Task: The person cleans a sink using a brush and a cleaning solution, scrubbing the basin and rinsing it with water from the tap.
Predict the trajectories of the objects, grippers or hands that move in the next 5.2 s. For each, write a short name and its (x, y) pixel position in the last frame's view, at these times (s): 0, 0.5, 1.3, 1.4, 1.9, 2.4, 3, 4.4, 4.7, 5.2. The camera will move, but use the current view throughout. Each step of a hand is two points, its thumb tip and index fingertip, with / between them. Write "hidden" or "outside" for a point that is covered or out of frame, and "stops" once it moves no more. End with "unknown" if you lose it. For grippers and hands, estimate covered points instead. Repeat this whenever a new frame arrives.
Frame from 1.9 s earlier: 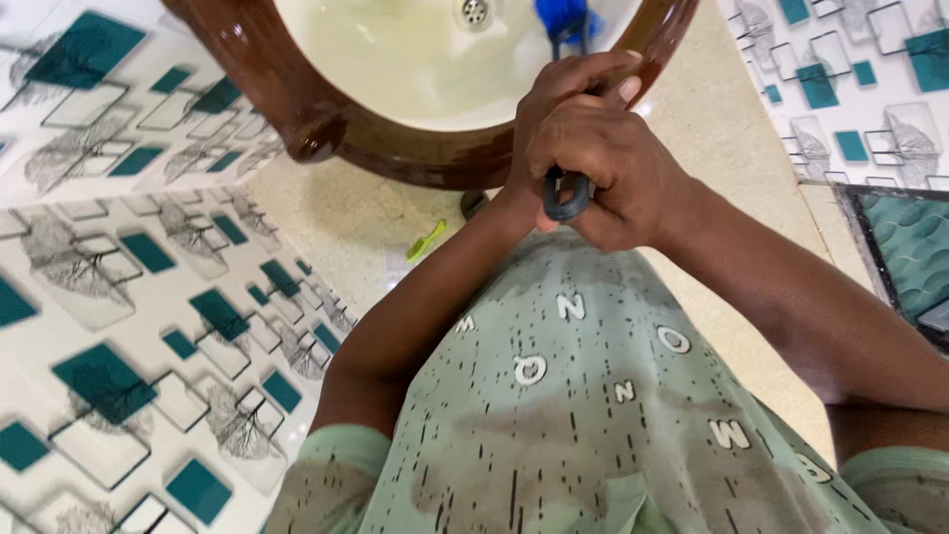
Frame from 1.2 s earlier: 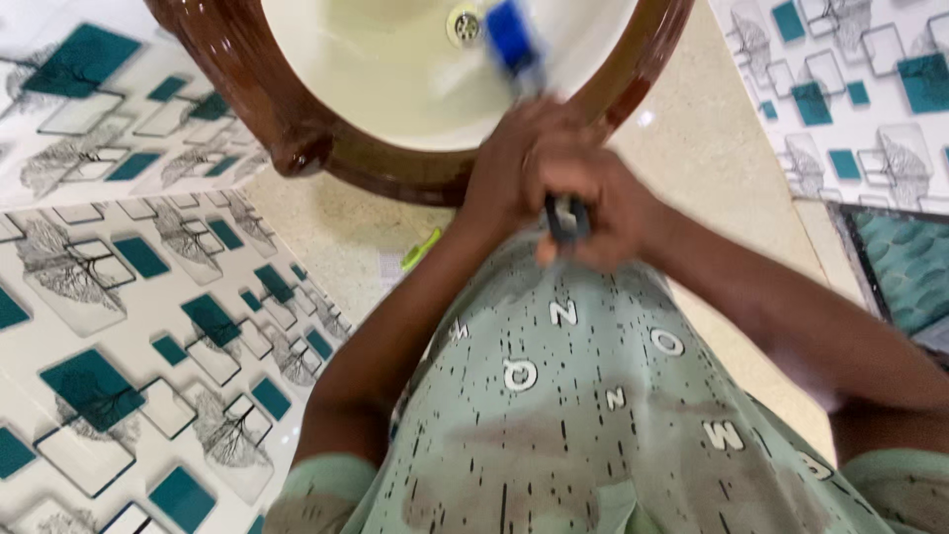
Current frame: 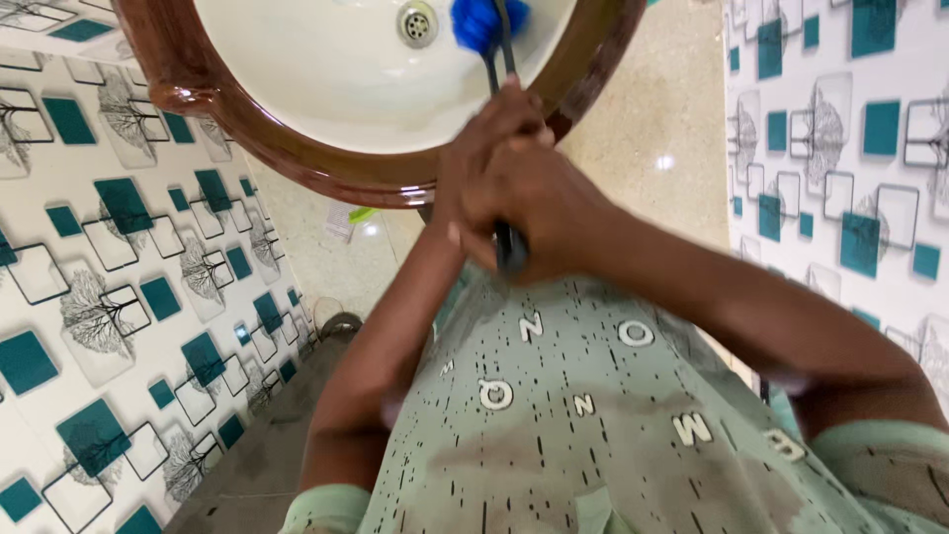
blue-bristled scrub brush with dark handle: (503, 101) (502, 136) (488, 136) (481, 158) (494, 151) (507, 61) (530, 55) (575, 82) (574, 52) (596, 30)
left hand: (536, 157)/(535, 115) (550, 185)/(536, 174) (528, 172)/(513, 174) (516, 196)/(505, 198) (528, 187)/(520, 191) (547, 105)/(537, 57) (574, 104)/(573, 61) (634, 120)/(631, 91) (633, 58)/(618, 45) (642, 45)/(636, 40)
right hand: (465, 242)/(496, 237) (448, 323)/(486, 314) (400, 321)/(413, 302) (404, 344)/(407, 340) (435, 357)/(457, 333) (489, 187)/(520, 183) (511, 194)/(544, 196) (625, 179)/(637, 165) (659, 105)/(643, 99) (695, 92)/(686, 85)

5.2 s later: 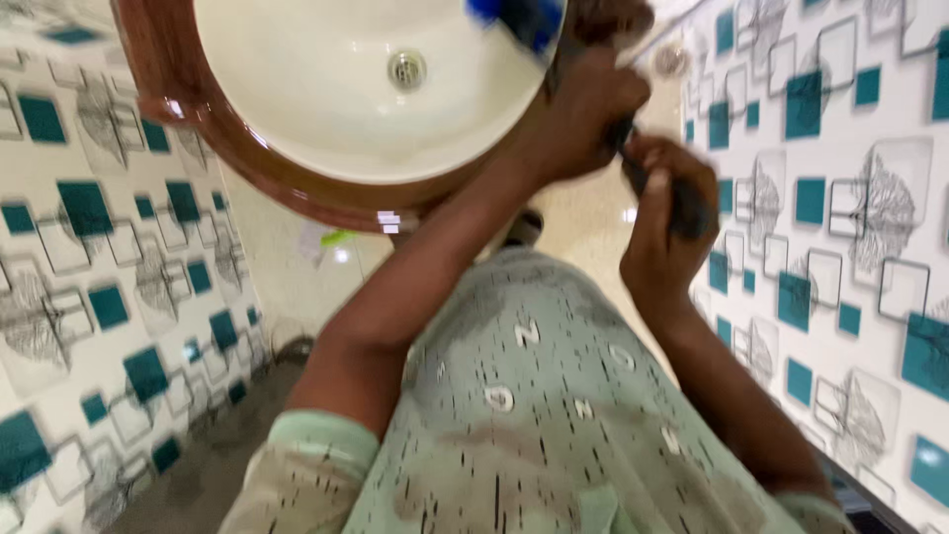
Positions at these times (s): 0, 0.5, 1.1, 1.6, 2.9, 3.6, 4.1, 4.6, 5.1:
blue-bristled scrub brush with dark handle: (593, 98) (635, 58) (514, 131) (346, 98) (354, 141) (341, 163) (260, 149) (213, 130) (395, 170)
left hand: (630, 116)/(625, 112) (661, 71)/(653, 64) (551, 156)/(554, 126) (370, 89)/(382, 94) (385, 188)/(375, 155) (395, 194)/(372, 169) (326, 167)/(314, 141) (273, 137)/(268, 119) (436, 196)/(431, 170)
right hand: (669, 169)/(662, 160) (687, 143)/(682, 135) (531, 210)/(544, 180) (311, 166)/(304, 120) (352, 254)/(335, 231) (369, 283)/(357, 275) (236, 258)/(234, 249) (179, 269)/(151, 258) (381, 257)/(369, 250)

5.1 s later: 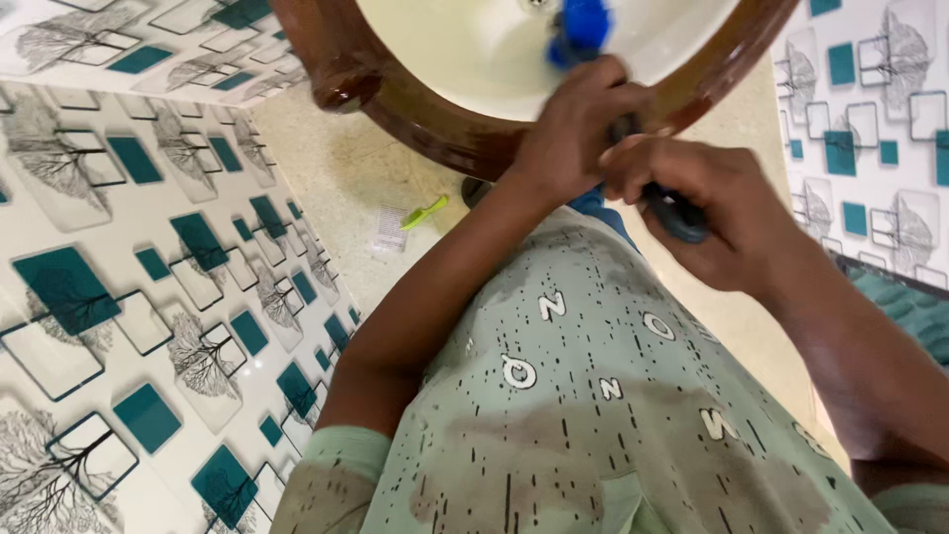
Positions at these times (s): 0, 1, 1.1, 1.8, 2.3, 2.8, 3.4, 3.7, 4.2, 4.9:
blue-bristled scrub brush with dark handle: (615, 116) (540, 127) (544, 96) (542, 126) (516, 142) (515, 146) (485, 130) (511, 138) (581, 152) (663, 114)
left hand: (644, 138)/(633, 111) (575, 149)/(562, 134) (576, 117)/(564, 99) (577, 143)/(564, 129) (553, 154)/(543, 149) (554, 147)/(538, 138) (531, 127)/(501, 133) (547, 144)/(531, 136) (623, 152)/(610, 135) (680, 147)/(697, 75)
right hand: (629, 209)/(626, 201) (574, 226)/(569, 227) (563, 216)/(549, 192) (597, 221)/(611, 227) (577, 266)/(583, 269) (542, 244)/(554, 251) (514, 239)/(528, 240) (539, 228)/(557, 219) (575, 237)/(631, 233) (671, 229)/(721, 230)

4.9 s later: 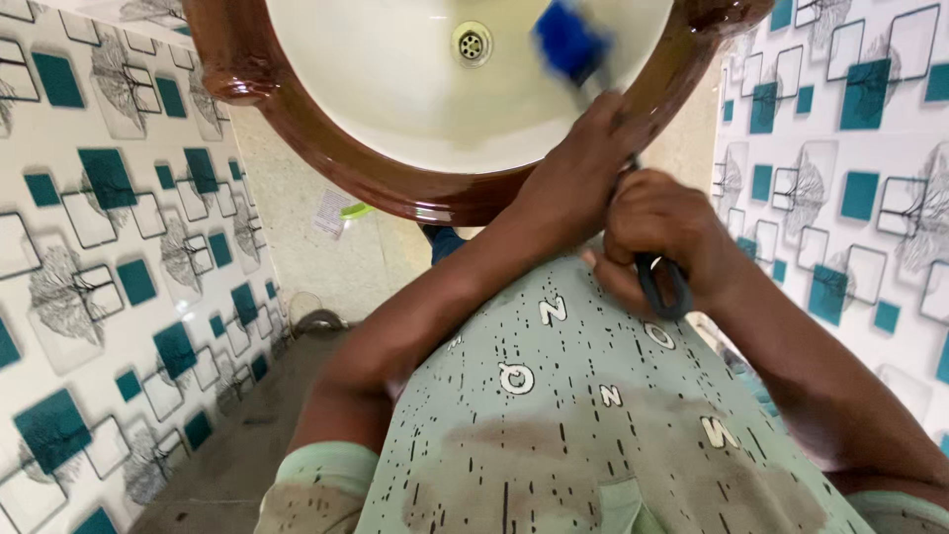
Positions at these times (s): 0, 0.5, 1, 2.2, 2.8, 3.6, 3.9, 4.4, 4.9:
blue-bristled scrub brush with dark handle: (611, 145) (648, 101) (663, 121) (571, 78) (490, 85) (555, 53) outside outside outside
left hand: (623, 181)/(647, 118) (639, 136)/(670, 81) (652, 134)/(692, 72) (569, 90)/(584, 50) (498, 83)/(520, 55) (585, 57)/outside outside outside outside
right hand: (597, 251)/(638, 260) (659, 249)/(676, 244) (665, 242)/(704, 239) (640, 168)/(636, 130) (587, 137)/(595, 105) (683, 41)/(693, 35) outside outside outside

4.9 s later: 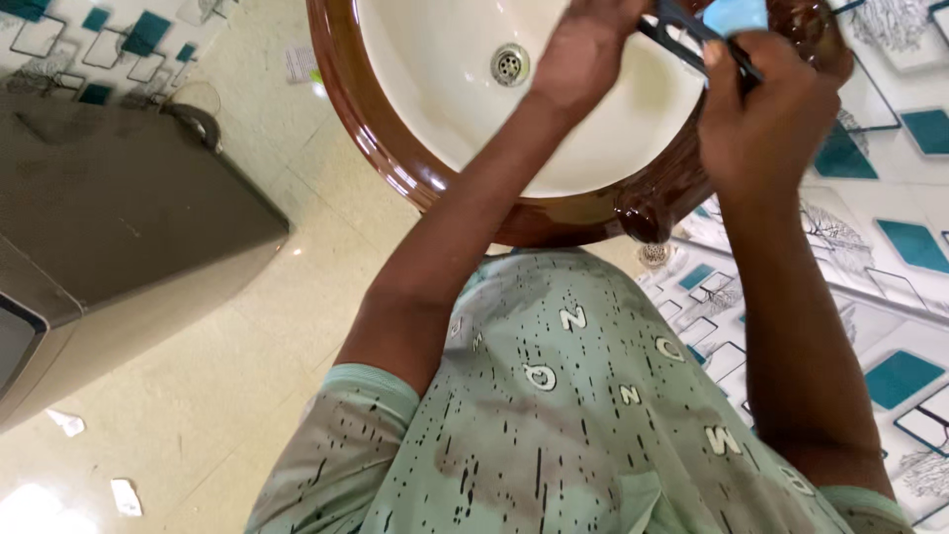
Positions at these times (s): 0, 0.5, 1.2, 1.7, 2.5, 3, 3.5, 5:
blue-bristled scrub brush with dark handle: (641, 12) (643, 34) (668, 125) (675, 125) (598, 175) (614, 164) (611, 170) (330, 169)
left hand: (623, 45)/(646, 4) (634, 64)/(669, 26) (694, 158)/(711, 110) (664, 149)/(732, 113) (625, 208)/(657, 160) (633, 196)/(647, 144) (626, 208)/(657, 145) (350, 177)/(361, 150)
right hand: (714, 65)/(720, 71) (717, 96)/(726, 100) (772, 202)/(785, 205) (797, 212)/(795, 203) (595, 279)/(604, 244) (580, 298)/(621, 275) (644, 219)/(638, 231) (292, 297)/(265, 211)

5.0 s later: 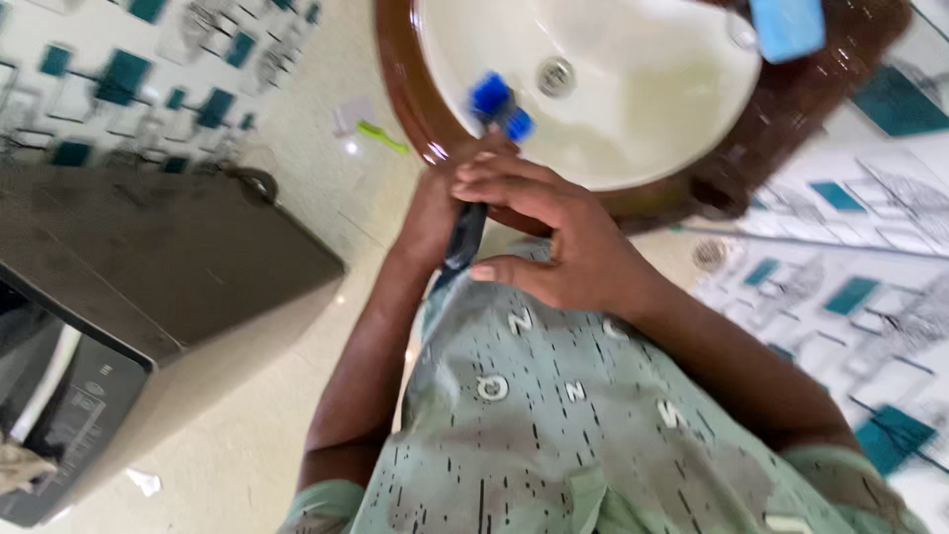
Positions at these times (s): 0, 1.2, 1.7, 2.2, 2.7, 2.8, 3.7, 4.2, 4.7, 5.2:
blue-bristled scrub brush with dark handle: (479, 178) outside outside outside outside outside (623, 68) (612, 96) (578, 72) (571, 36)
left hand: (496, 184)/(506, 159) outside outside outside outside outside (617, 124)/(652, 104) (620, 119)/(628, 116) (579, 109)/(599, 91) (568, 63)/(585, 45)

